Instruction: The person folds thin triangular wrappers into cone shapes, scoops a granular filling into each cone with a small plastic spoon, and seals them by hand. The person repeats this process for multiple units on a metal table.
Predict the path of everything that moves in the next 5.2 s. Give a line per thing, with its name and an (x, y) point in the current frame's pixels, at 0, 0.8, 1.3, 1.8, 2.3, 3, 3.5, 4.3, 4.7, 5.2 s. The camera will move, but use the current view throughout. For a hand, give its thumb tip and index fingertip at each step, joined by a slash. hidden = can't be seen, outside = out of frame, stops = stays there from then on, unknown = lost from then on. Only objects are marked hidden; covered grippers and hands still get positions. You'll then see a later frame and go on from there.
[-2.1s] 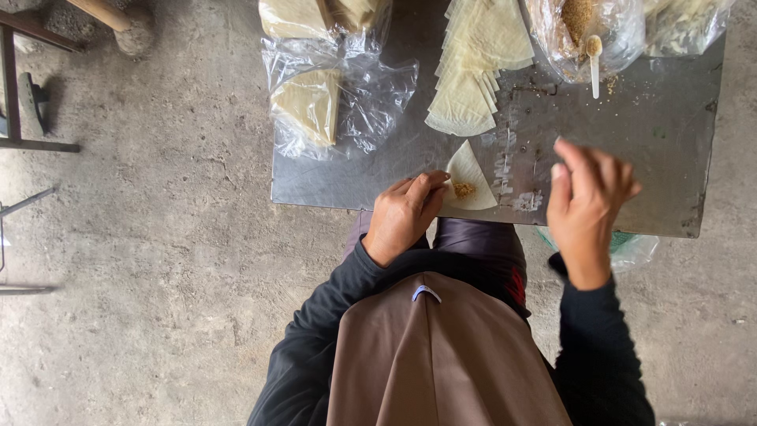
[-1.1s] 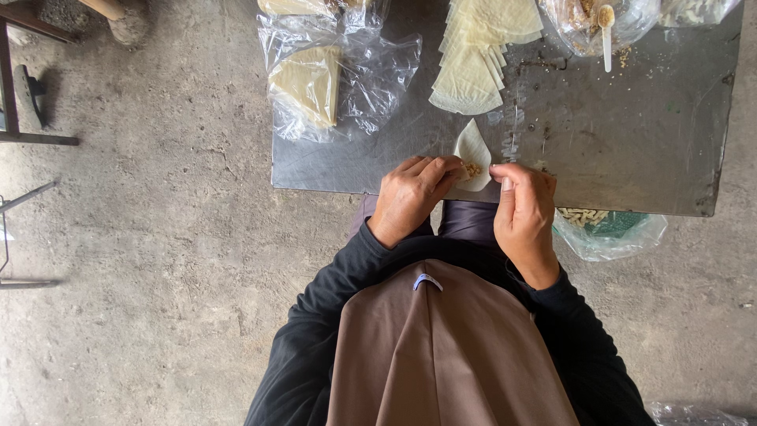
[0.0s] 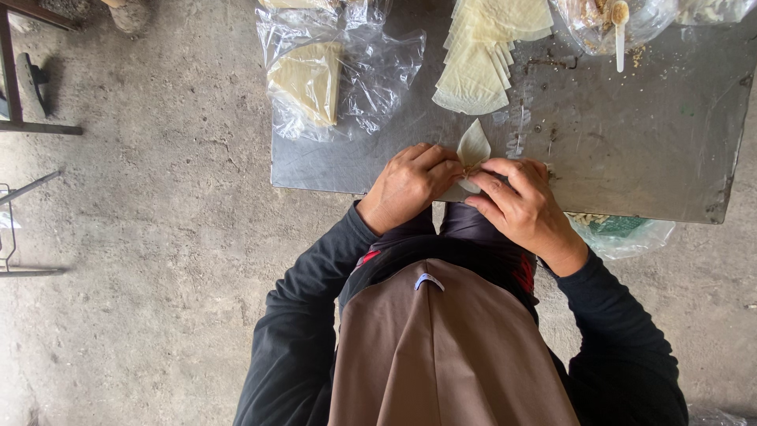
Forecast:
thin triangular wrapper: (473, 156) (471, 154) (473, 149) (473, 146) (471, 140) (470, 149) (471, 127) (529, 149) (685, 257) hidden
left hand: (458, 180)/(460, 166) (462, 161)/(454, 147) (464, 168)/(458, 157) (462, 156)/(455, 147) (462, 154)/(455, 147) (459, 161)/(460, 150) (431, 146)/(430, 115) (447, 109)/(438, 87) (446, 105)/(431, 99) (453, 98)/(440, 94)
right hand: (470, 200)/(472, 179) (482, 167)/(484, 155) (475, 169)/(478, 160) (472, 166)/(477, 156) (471, 159)/(473, 147) (475, 161)/(477, 152) (452, 146)/(491, 85) (544, 157)/(553, 147) (689, 257)/(694, 255) (708, 216)/(713, 212)

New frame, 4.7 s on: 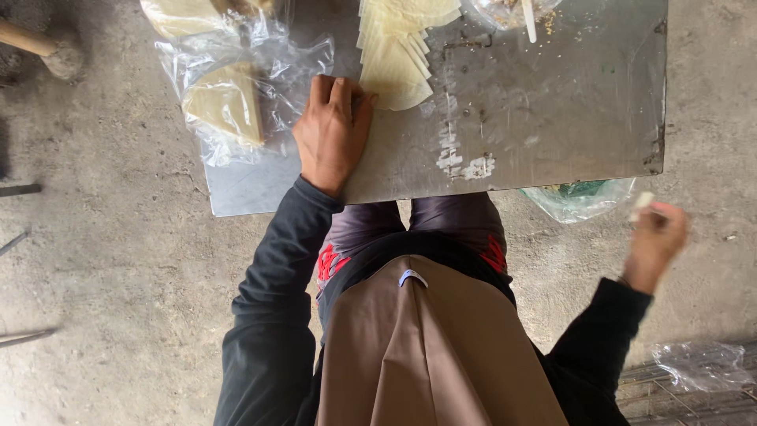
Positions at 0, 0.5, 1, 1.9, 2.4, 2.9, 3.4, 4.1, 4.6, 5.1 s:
thin triangular wrapper: (396, 83) (396, 83) (394, 73) (396, 96) (400, 117) (396, 122) stops
small white plastic spoon: (528, 14) (528, 14) (528, 14) (528, 14) (528, 14) outside outside outside outside outside
left hand: (372, 98)/(355, 96) (376, 90)/(362, 88) (378, 85)/(363, 70) (375, 103)/(371, 91) (379, 117)/(363, 99) (372, 128)/(360, 112) (370, 130)/(361, 116) (368, 130)/(360, 115) stops
right hand: (646, 205)/(650, 201) (658, 161)/(662, 156) (397, 127)/(407, 83) (399, 131)/(393, 118) (491, 50)/(490, 43) outside (538, 18)/(547, 7) outside outside outside

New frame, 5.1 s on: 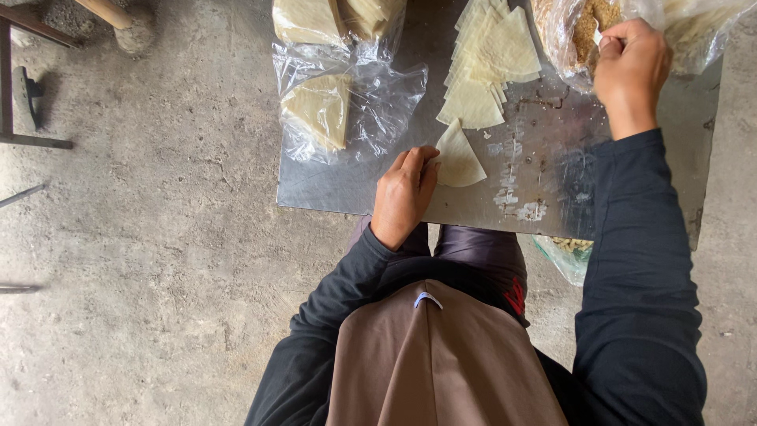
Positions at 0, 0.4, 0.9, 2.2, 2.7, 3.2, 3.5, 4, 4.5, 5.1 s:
thin triangular wrapper: (458, 160) (457, 161) (450, 160) (450, 164) (467, 172) (468, 171) (468, 171) (466, 163) stops
small white plastic spoon: (598, 37) (610, 47) (464, 166) (622, 75) stops
left hand: (436, 163)/(432, 151) (435, 160)/(429, 148) (424, 163)/(425, 151) (428, 172)/(422, 147) (440, 176)/(441, 153) (447, 176)/(447, 152) (448, 180)/(452, 155) (454, 182)/(454, 165) (456, 190)/(456, 173) (458, 184)/(458, 169)
right hand: (611, 40)/(606, 39) (622, 56)/(618, 50) (476, 164)/(475, 160) (484, 187)/(479, 176) (496, 195)/(493, 183) (489, 187)/(492, 175) (486, 193)/(483, 179) (472, 190)/(473, 176) (467, 195)/(468, 184) (465, 198)/(469, 182)

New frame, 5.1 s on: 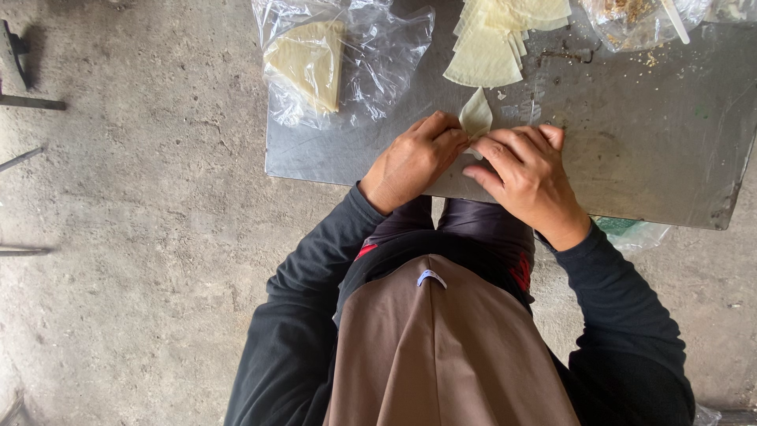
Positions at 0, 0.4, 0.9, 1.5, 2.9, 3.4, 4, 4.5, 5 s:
thin triangular wrapper: (475, 122) (476, 119) (477, 122) (475, 119) (477, 110) (467, 126) (481, 96) outside hidden
left hand: (464, 150)/(466, 133) (470, 136)/(466, 123) (465, 130)/(465, 122) (463, 134)/(458, 123) (467, 115)/(460, 107) (450, 129)/(455, 105) (445, 114)/(447, 91) (456, 80)/(444, 62) (457, 84)/(449, 78)
right hand: (472, 167)/(478, 149) (484, 135)/(483, 127) (479, 148)/(480, 138) (471, 145)/(479, 135) (484, 122)/(486, 115) (465, 154)/(486, 107) (486, 115)/(496, 101) outside (647, 223)/(642, 220)

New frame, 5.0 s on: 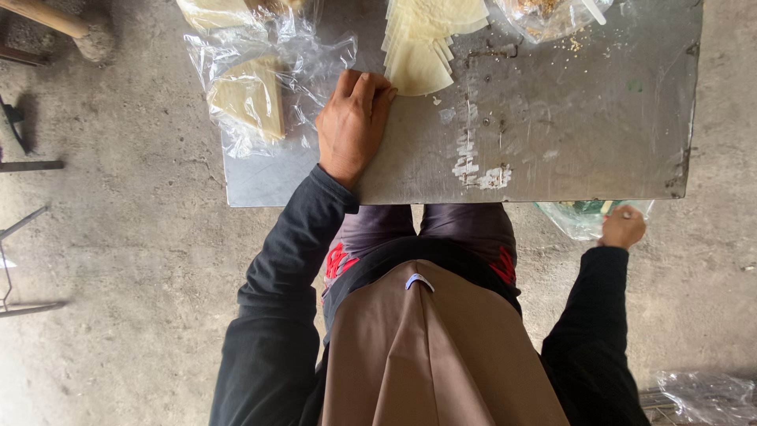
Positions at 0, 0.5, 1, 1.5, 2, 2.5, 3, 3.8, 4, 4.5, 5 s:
thin triangular wrapper: (419, 70) (419, 70) (419, 70) (419, 70) (416, 49) (430, 95) stops
small white plastic spoon: (593, 9) (593, 9) (593, 9) (593, 9) (593, 9) (593, 9) outside outside outside (462, 81) (435, 94)
left hand: (391, 90)/(383, 86) (394, 83)/(385, 77) (395, 77)/(384, 67) (394, 76)/(387, 68) (388, 75)/(394, 64) (404, 108)/(391, 81) (402, 109)/(391, 90) (402, 111)/(393, 93) (401, 111)/(393, 92) stops
right hand: (623, 196)/(619, 194) (718, 200)/(728, 197) (418, 47)/(423, 43) outside (451, 41)/(454, 45) (498, 65)/(487, 64) (596, 12)/(597, 17) outside outside (492, 87)/(489, 89) (464, 93)/(468, 96)

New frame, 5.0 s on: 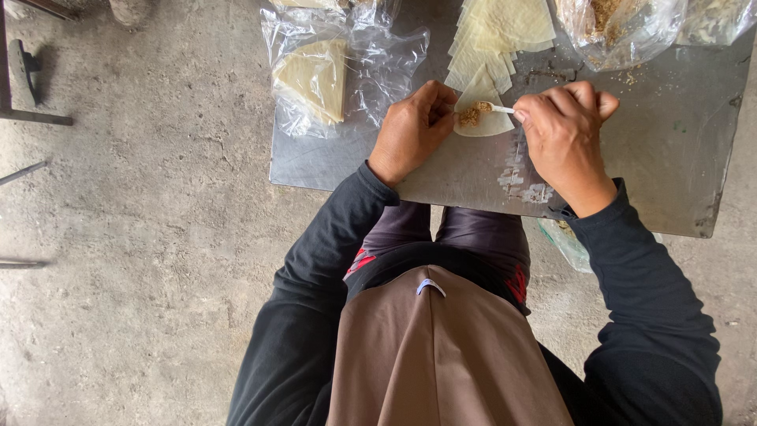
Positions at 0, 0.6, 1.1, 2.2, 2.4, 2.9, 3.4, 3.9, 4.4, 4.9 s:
small white plastic spoon: (496, 109) (498, 112) (602, 42) (626, 18) stops
left hand: (451, 117)/(449, 99) (455, 113)/(449, 99) (456, 113)/(453, 101) (467, 123)/(464, 103) (467, 122)/(464, 105) (469, 122)/(464, 106) (464, 138)/(467, 119) (469, 137)/(467, 116) (465, 132)/(467, 118) (472, 119)/(466, 106)
right hand: (519, 113)/(521, 116) (518, 111)/(522, 117) (628, 56)/(624, 63) (510, 124)/(497, 115) (505, 132)/(501, 127) (486, 129)/(491, 120) (483, 143)/(486, 123) (484, 128)/(482, 117) (491, 134)/(488, 127) (487, 135)/(484, 131)

